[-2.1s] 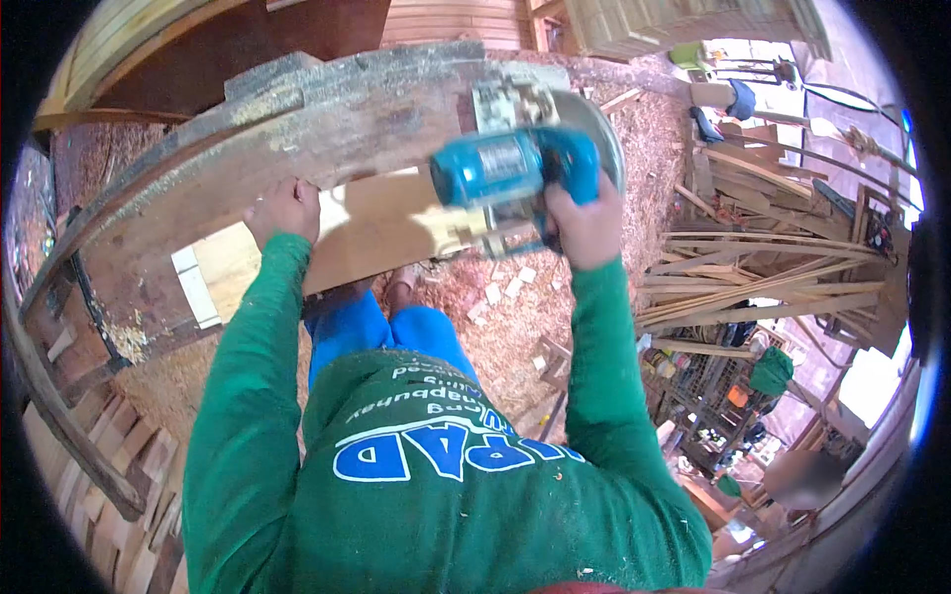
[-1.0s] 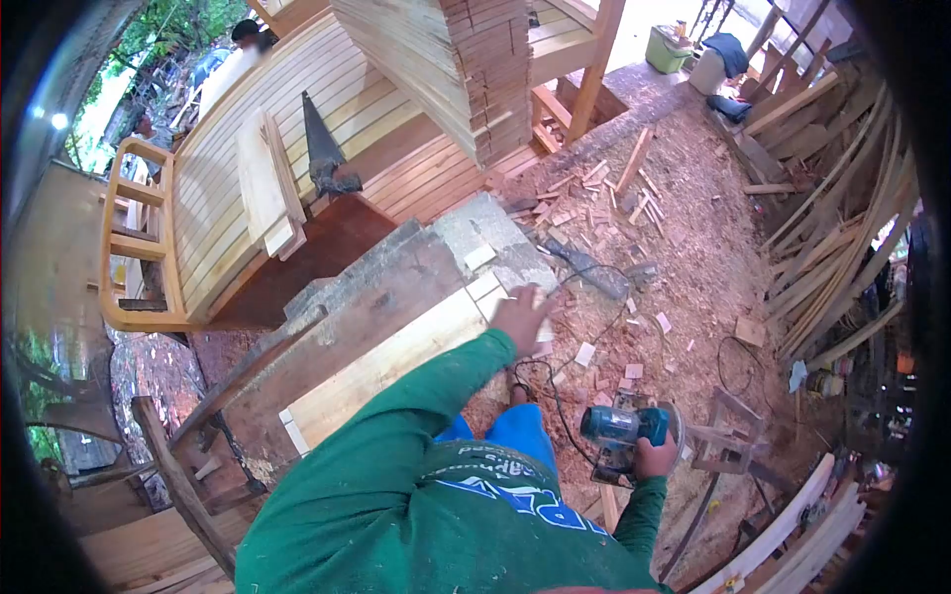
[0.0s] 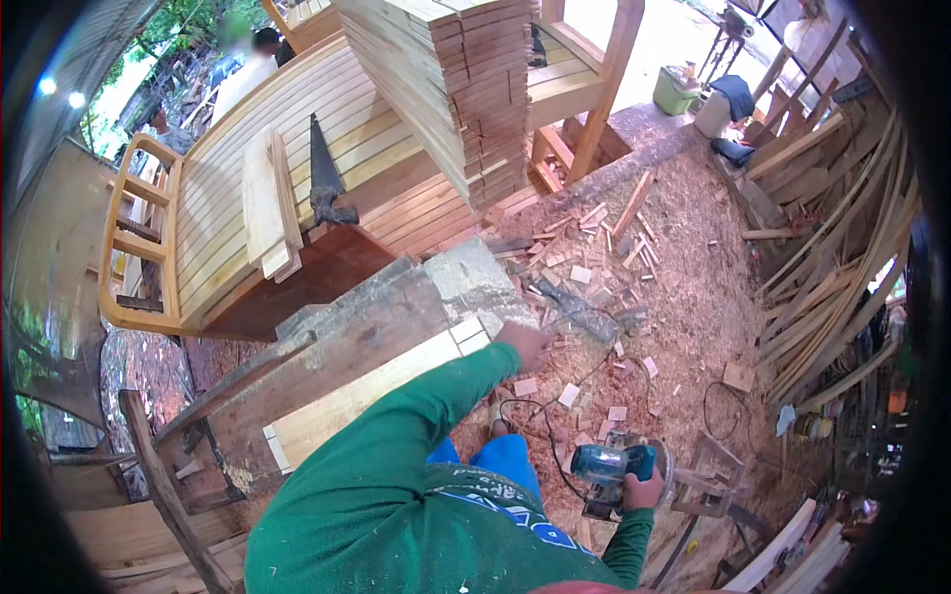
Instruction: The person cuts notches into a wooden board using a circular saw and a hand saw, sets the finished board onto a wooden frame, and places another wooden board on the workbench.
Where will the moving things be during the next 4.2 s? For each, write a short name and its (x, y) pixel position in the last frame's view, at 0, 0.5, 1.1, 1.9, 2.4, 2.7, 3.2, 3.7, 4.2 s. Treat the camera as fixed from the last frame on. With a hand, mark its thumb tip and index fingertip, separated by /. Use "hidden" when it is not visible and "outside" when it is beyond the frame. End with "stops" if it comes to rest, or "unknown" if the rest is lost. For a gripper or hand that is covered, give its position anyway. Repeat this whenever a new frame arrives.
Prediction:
blue circular saw: (620, 471) (613, 448) (466, 333) (450, 297) (458, 298) stops
pale notched wooden board: (380, 389) (364, 401) (302, 426) (320, 422) (315, 423) (321, 425) (298, 429) (269, 394) (270, 384)
left hand: (538, 358)/(539, 344) (497, 379)/(495, 374) (344, 430)/(332, 413) (294, 466)/(276, 457) (263, 465)/(259, 470) (258, 466)/(261, 474) (236, 455)/(234, 458) (204, 424)/(203, 427) (204, 427)/(202, 430)
right hand: (630, 476)/(637, 463) (633, 431)/(627, 433) (443, 382)/(431, 362) (440, 357)/(452, 356) (405, 400)/(419, 382) (427, 377)/(450, 381) (390, 402)/(412, 411) (337, 334)/(338, 348) (312, 313)/(326, 334)

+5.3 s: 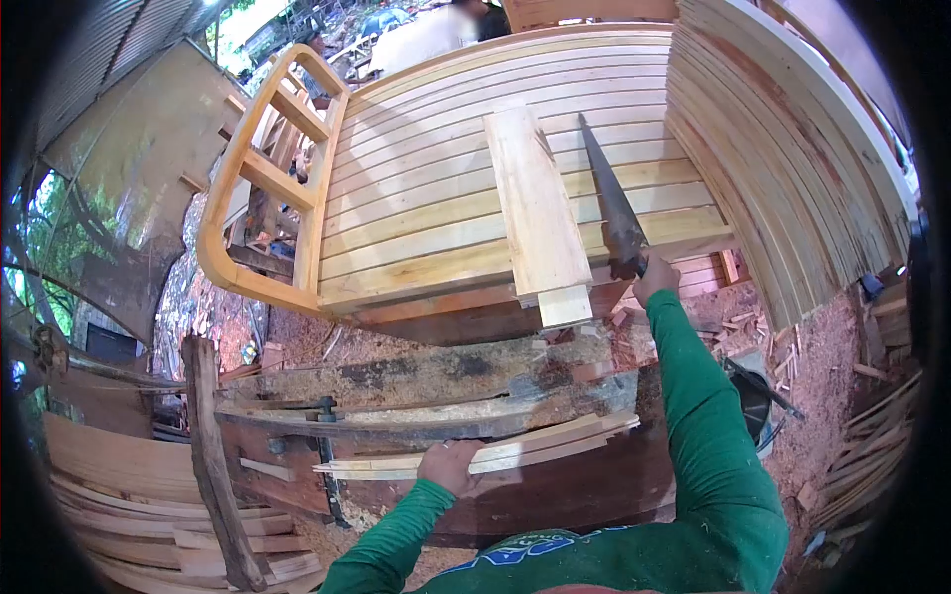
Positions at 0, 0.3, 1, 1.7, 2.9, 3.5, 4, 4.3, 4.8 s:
pale notched wooden board: (478, 453) (477, 457) (509, 473) (505, 495) (529, 505) (528, 505) (530, 502) (527, 506) (535, 500)
hand saw: (615, 208) (674, 180) (659, 554) (660, 577) (663, 558) (657, 541) (654, 572) (653, 502) (668, 584)
left hand: (482, 471)/(480, 446) (489, 472)/(480, 447) (531, 484)/(524, 459) (609, 495)/(610, 462) (644, 471)/(616, 462) (636, 468)/(615, 463) (634, 465)/(614, 460) (635, 461)/(615, 456) (630, 458)/(609, 454)
right hand: (642, 277)/(648, 257) (666, 304)/(675, 286) outside/(656, 593) outside outside/(670, 588) (647, 593)/(670, 572) outside/(665, 593) (647, 569)/(668, 542) outside

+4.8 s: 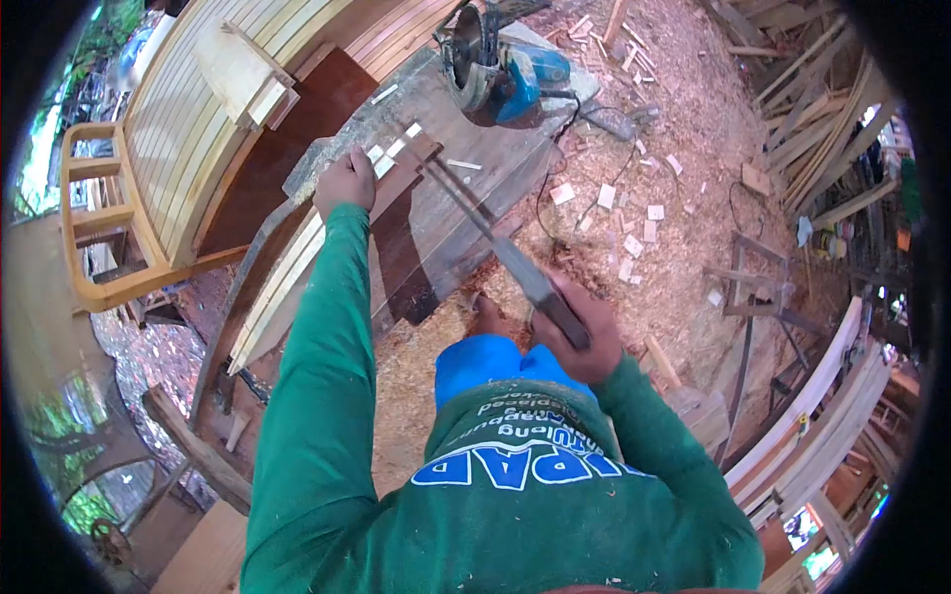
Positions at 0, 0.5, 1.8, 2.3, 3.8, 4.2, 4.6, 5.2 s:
pale notched wooden board: (308, 245) (313, 234) (301, 254) (313, 283) (302, 279) (287, 265) stops
hand saw: (490, 238) (445, 208) (484, 217) (426, 171) (404, 198) (405, 222) (400, 242) (406, 278)
left hand: (357, 148)/(355, 166) (366, 144)/(359, 166) (330, 248)/(310, 221) (318, 306)/(302, 269) (300, 307)/(295, 262) (279, 272)/(277, 258) (294, 223)/(295, 222) (347, 156)/(343, 171)
right hand: (535, 323)/(542, 271) (507, 298)/(499, 238) (550, 349)/(565, 291) (507, 318)/(517, 248) (489, 330)/(495, 266) (467, 341)/(485, 278) (459, 347)/(475, 299) (467, 373)/(479, 323)

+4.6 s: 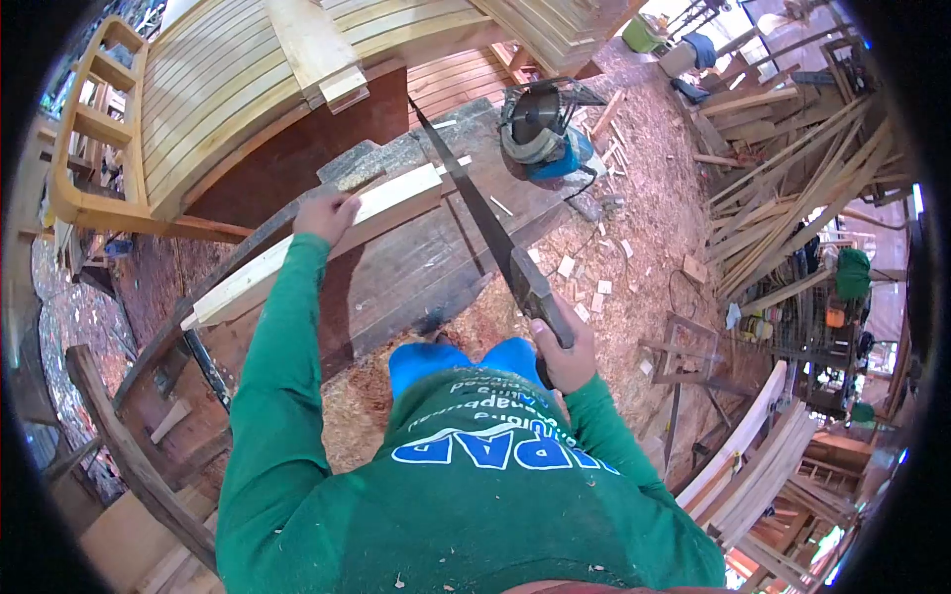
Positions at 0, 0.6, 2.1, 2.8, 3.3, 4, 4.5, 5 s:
pale notched wooden board: (324, 238) (331, 235) (334, 232) (335, 230) (331, 229) (334, 223) (327, 216) (326, 221)
hand saw: (498, 238) (507, 264) (479, 213) (454, 173) (462, 183) (455, 165) (506, 264) (481, 206)
left hand: (358, 201)/(350, 202) (430, 161)/(409, 174) (429, 160)/(410, 175) (429, 163)/(413, 175) (422, 199)/(409, 170) (424, 198)/(410, 172) (421, 193)/(407, 164) (422, 195)/(407, 164)
right hand: (535, 327)/(545, 294) (539, 348)/(550, 310) (504, 282)/(512, 252) (467, 235)/(482, 200) (478, 249)/(490, 216) (473, 236)/(482, 207) (543, 360)/(553, 320) (501, 288)/(515, 251)

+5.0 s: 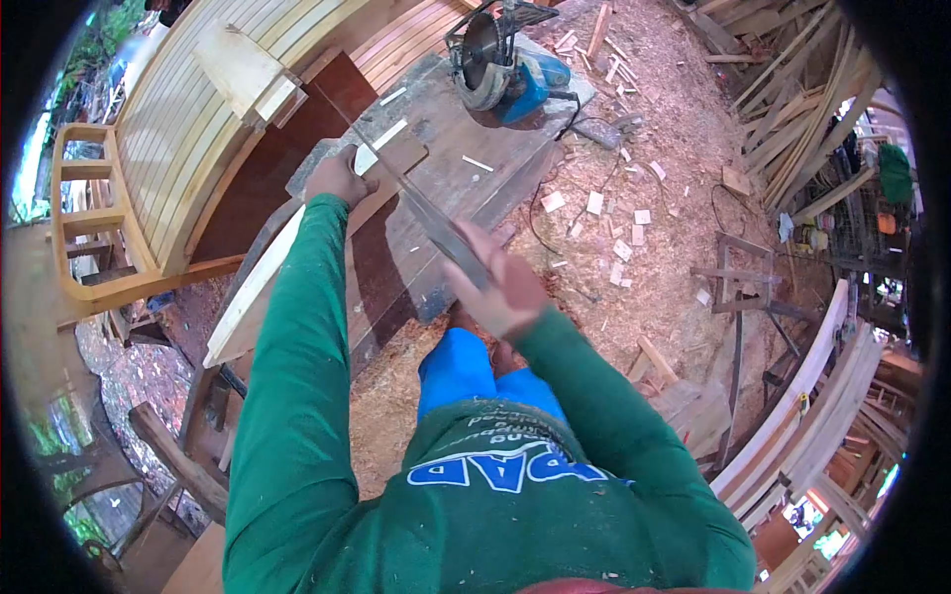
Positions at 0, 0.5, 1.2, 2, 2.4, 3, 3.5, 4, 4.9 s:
pale notched wooden board: (285, 242) (288, 231) (298, 239) (300, 244) (297, 238) (299, 241) (300, 239) stops
hand saw: (404, 186) (387, 159) (483, 273) (404, 184) (485, 285) (445, 228) (402, 175) (400, 172) (413, 182)
left hand: (374, 182)/(352, 155) (376, 178)/(351, 154) (380, 184)/(355, 161) (390, 192)/(367, 164) (392, 191)/(362, 170) (393, 194)/(364, 176) stops
right hand: (453, 276)/(464, 226) (429, 238)/(440, 195) (554, 397)/(567, 340) (444, 267)/(456, 225) (531, 387)/(544, 335) (482, 313)/(489, 267) (435, 251)/(444, 211) (446, 259)/(445, 212) (466, 279)/(462, 223)

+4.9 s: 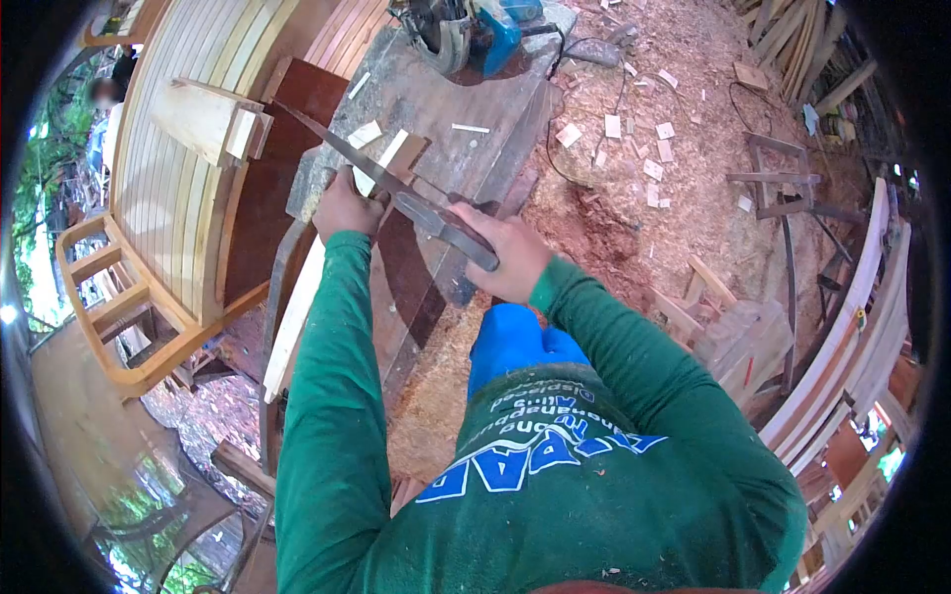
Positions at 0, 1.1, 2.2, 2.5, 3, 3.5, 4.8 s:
pale notched wooden board: (315, 263) (312, 261) (310, 294) (305, 294) (314, 231) stops
hand saw: (394, 186) (408, 194) (570, 243) (636, 253) (666, 385) (663, 323) (627, 393)
small wooden offcut: (364, 135) (364, 135) (364, 135) (364, 135) (364, 135) (339, 66) (366, 5)
left hand: (387, 194)/(353, 185) (386, 192)/(354, 182) (382, 196)/(350, 179) (385, 193)/(350, 176) (370, 149)/(374, 156) (371, 89)/(369, 84) (376, 79)/(372, 73)
right hand: (482, 273)/(462, 213) (495, 279)/(473, 215) (654, 359)/(648, 314) (672, 364)/(677, 332) (660, 410)/(670, 406) (656, 400)/(678, 388) (634, 425)/(649, 421)

